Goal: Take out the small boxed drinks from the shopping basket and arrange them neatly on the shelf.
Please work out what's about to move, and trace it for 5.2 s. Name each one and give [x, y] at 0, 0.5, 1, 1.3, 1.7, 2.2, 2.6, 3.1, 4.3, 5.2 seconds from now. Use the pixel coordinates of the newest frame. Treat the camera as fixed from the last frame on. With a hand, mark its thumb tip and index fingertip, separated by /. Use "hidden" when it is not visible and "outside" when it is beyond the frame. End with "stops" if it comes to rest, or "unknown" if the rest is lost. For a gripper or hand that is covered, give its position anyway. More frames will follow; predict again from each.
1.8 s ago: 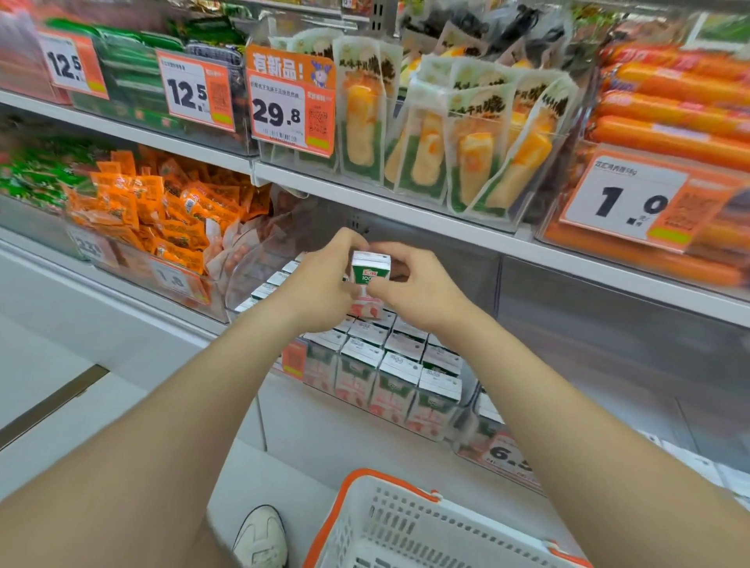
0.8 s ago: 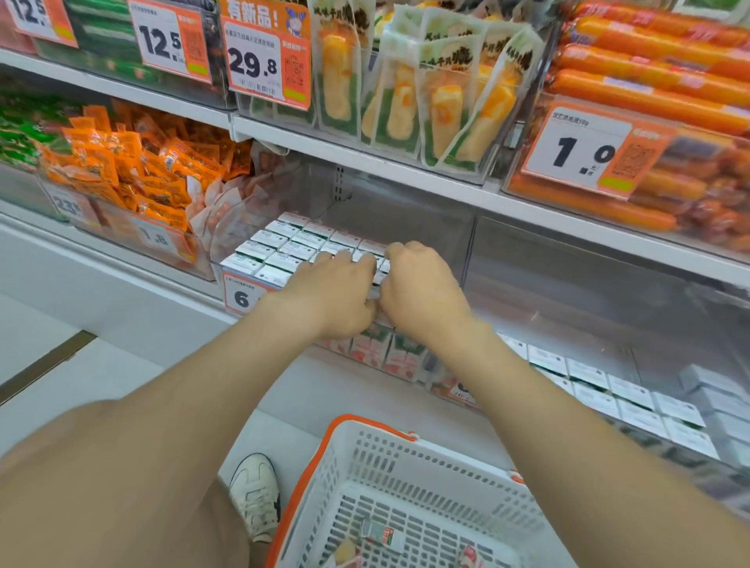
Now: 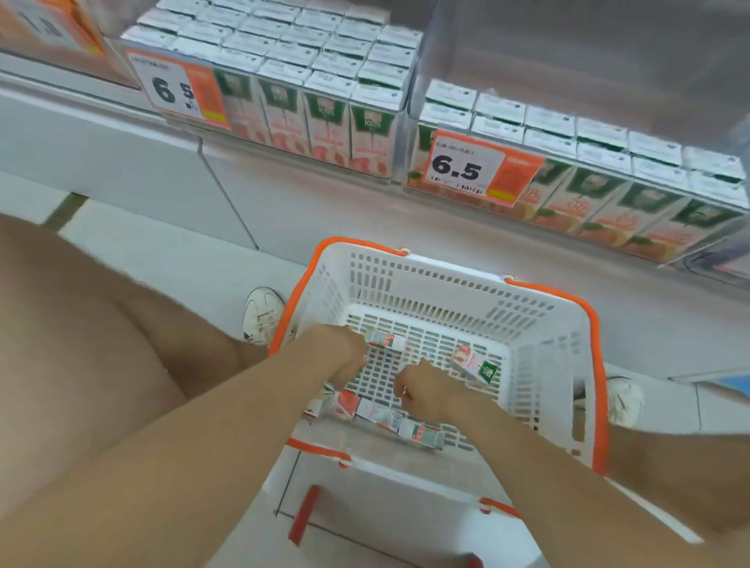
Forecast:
small orange juice carton: [420, 433] [407, 429] [434, 381] [461, 360] [494, 294] [612, 39] [465, 50] [460, 76] stops
small orange juice carton: hidden hidden [363, 365] [404, 356] [424, 290] [486, 19] outside outside [504, 88] [504, 88]
right hand: [417, 395]/[410, 398] [408, 439]/[414, 409] [435, 364]/[440, 381] [465, 334]/[471, 350] [488, 256]/[482, 264] outside [472, 53]/[487, 30] outside [544, 69]/[521, 52] [481, 364]/[480, 357]

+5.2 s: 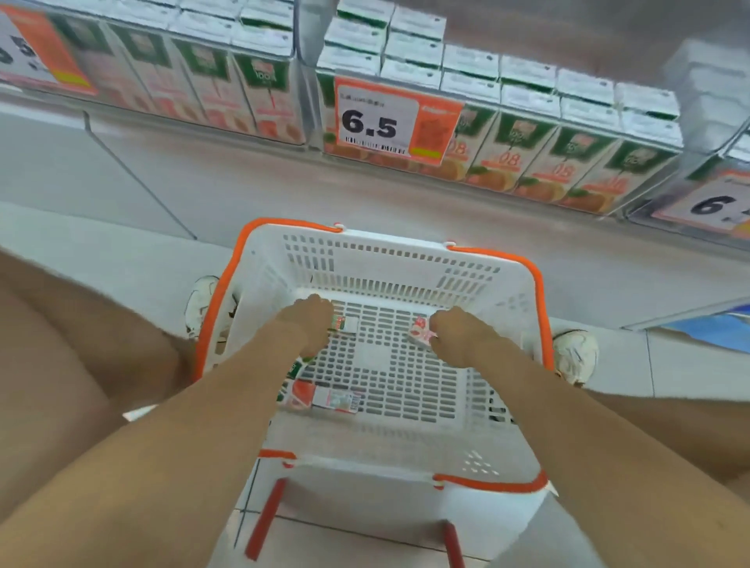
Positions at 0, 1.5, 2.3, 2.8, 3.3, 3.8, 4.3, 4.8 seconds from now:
small orange juice carton: [341, 323] [373, 271] [180, 10] outside outside outside outside [463, 33]
small peach juice carton: [424, 331] [449, 264] [330, 100] outside outside outside outside outside
left hand: [311, 331]/[321, 320] [392, 306]/[412, 266] [238, 33]/outside outside outside outside [428, 39]/[428, 14] [392, 89]/[399, 74]
right hand: [437, 337]/[437, 329] [452, 270]/[437, 215] [336, 90]/[342, 11] outside outside outside outside [470, 28]/[467, 6]

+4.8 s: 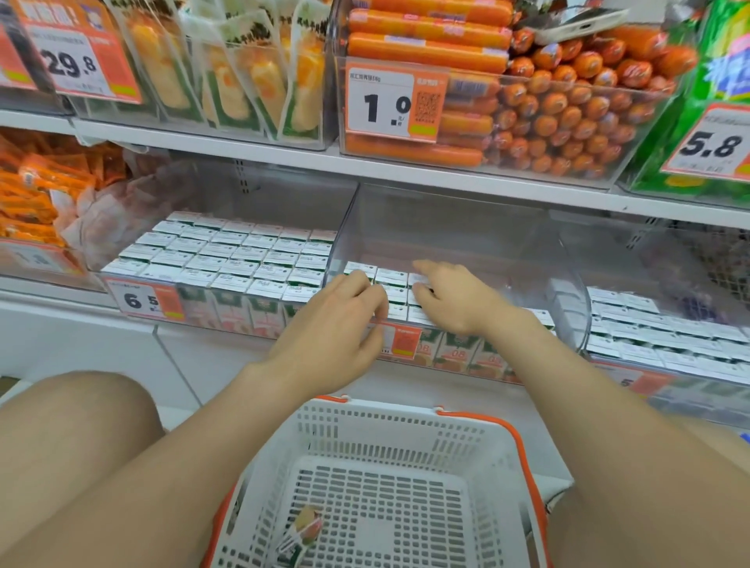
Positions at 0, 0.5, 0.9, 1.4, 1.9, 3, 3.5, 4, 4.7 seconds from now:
small orange juice carton: [299, 535] [299, 535] [306, 521] [316, 504] [325, 486] [338, 370] [248, 280] [135, 221] [144, 218]
small peach juice carton: outside outside outside outside [372, 509] [398, 351] [329, 287] [224, 214] [192, 205]
left hand: [379, 327]/[382, 319] [311, 498]/[302, 496] [301, 532]/[305, 532] [295, 546]/[313, 511] [338, 506]/[327, 480] [339, 355]/[341, 351] [260, 257]/[257, 243] [144, 215]/[127, 204] [130, 239]/[135, 197]
right hand: [421, 284]/[419, 267] [365, 504]/[373, 516] outside/[372, 567] outside [376, 497]/[395, 513] [382, 383]/[399, 336] [336, 276]/[330, 296] [216, 227]/[225, 197] [186, 208]/[195, 210]

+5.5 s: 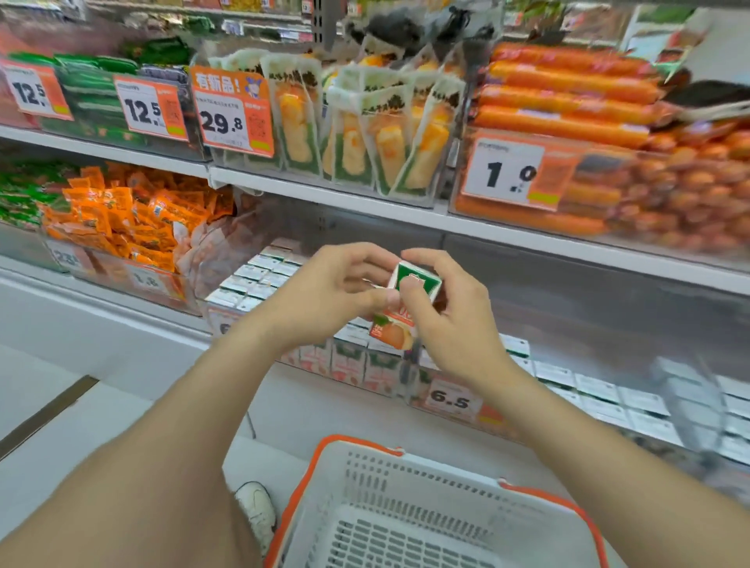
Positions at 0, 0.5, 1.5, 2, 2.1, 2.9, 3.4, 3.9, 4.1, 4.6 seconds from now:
small orange juice carton: [404, 305] [568, 332] [551, 358] stops
small peach juice carton: outside outside outside outside outside outside [492, 443] [499, 388] [425, 345] [311, 236]
left hand: [399, 297]/[404, 273] [509, 360]/[509, 348] outside/[395, 560] outside unknown
right hand: [408, 279]/[402, 258] [578, 339]/[573, 312] outside outside unknown

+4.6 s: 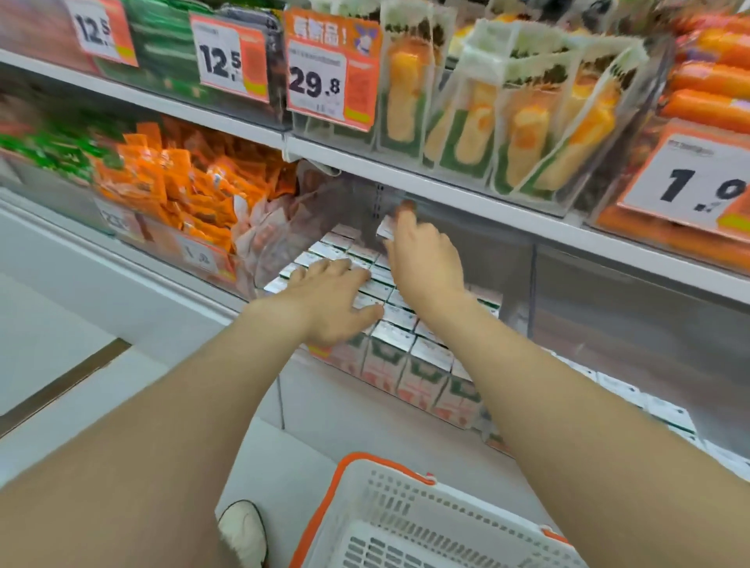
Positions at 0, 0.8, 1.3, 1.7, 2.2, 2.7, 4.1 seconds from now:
small peach juice carton: [388, 230] [382, 241] [379, 246] stops
left hand: [381, 306]/[364, 277] [425, 290]/[420, 283] [600, 413]/[596, 388] [680, 503]/[608, 393] [639, 474]/[590, 386] [703, 511]/[663, 417] [607, 482]/[587, 380]
right hand: [400, 242]/[408, 213] [447, 277]/[424, 263] [641, 400]/[614, 372] [656, 401]/[645, 374] [638, 403]/[622, 385] [717, 492]/[687, 439] [652, 460]/[622, 404]

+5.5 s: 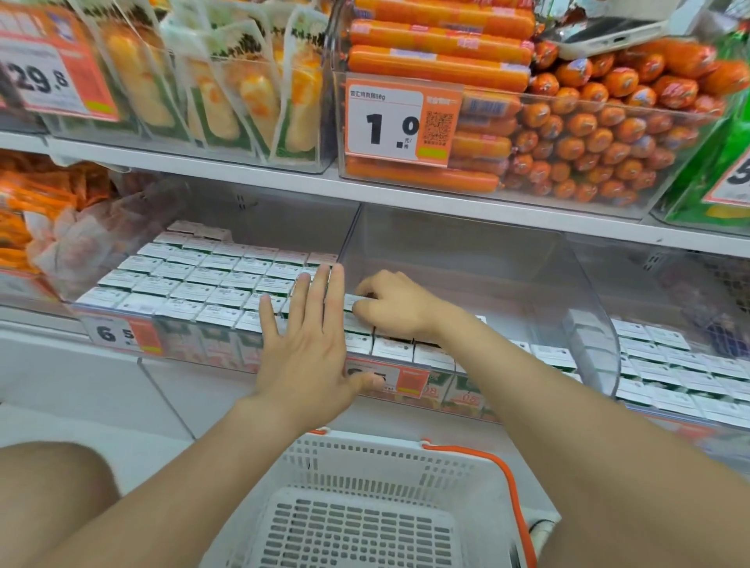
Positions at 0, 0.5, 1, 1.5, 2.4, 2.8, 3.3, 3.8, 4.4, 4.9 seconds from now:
clear plastic bin of orange juice cartons: [457, 322] [457, 322] [458, 327] [463, 307] [447, 308] [446, 306] [450, 313] stops
clear plastic bin of purple juice cartons: [680, 363] [680, 363] [680, 363] [680, 363] [680, 363] [680, 363] [680, 363] [680, 363] [686, 369] [685, 347]
left hand: [391, 370]/[329, 265] [411, 391]/[391, 299] [431, 377]/[425, 366] [433, 325]/[427, 326] [443, 361]/[414, 316] [435, 356]/[411, 310] [461, 365]/[435, 295] [521, 374]/[504, 336] [629, 431]/[640, 412] [585, 378]/[628, 363]
right hand: [362, 308]/[380, 317] [418, 339]/[408, 303] [497, 408]/[503, 386] [495, 348]/[503, 332] [438, 294]/[438, 281] [429, 300]/[430, 306] [461, 298]/[455, 303] [549, 304]/[525, 309] outside outside

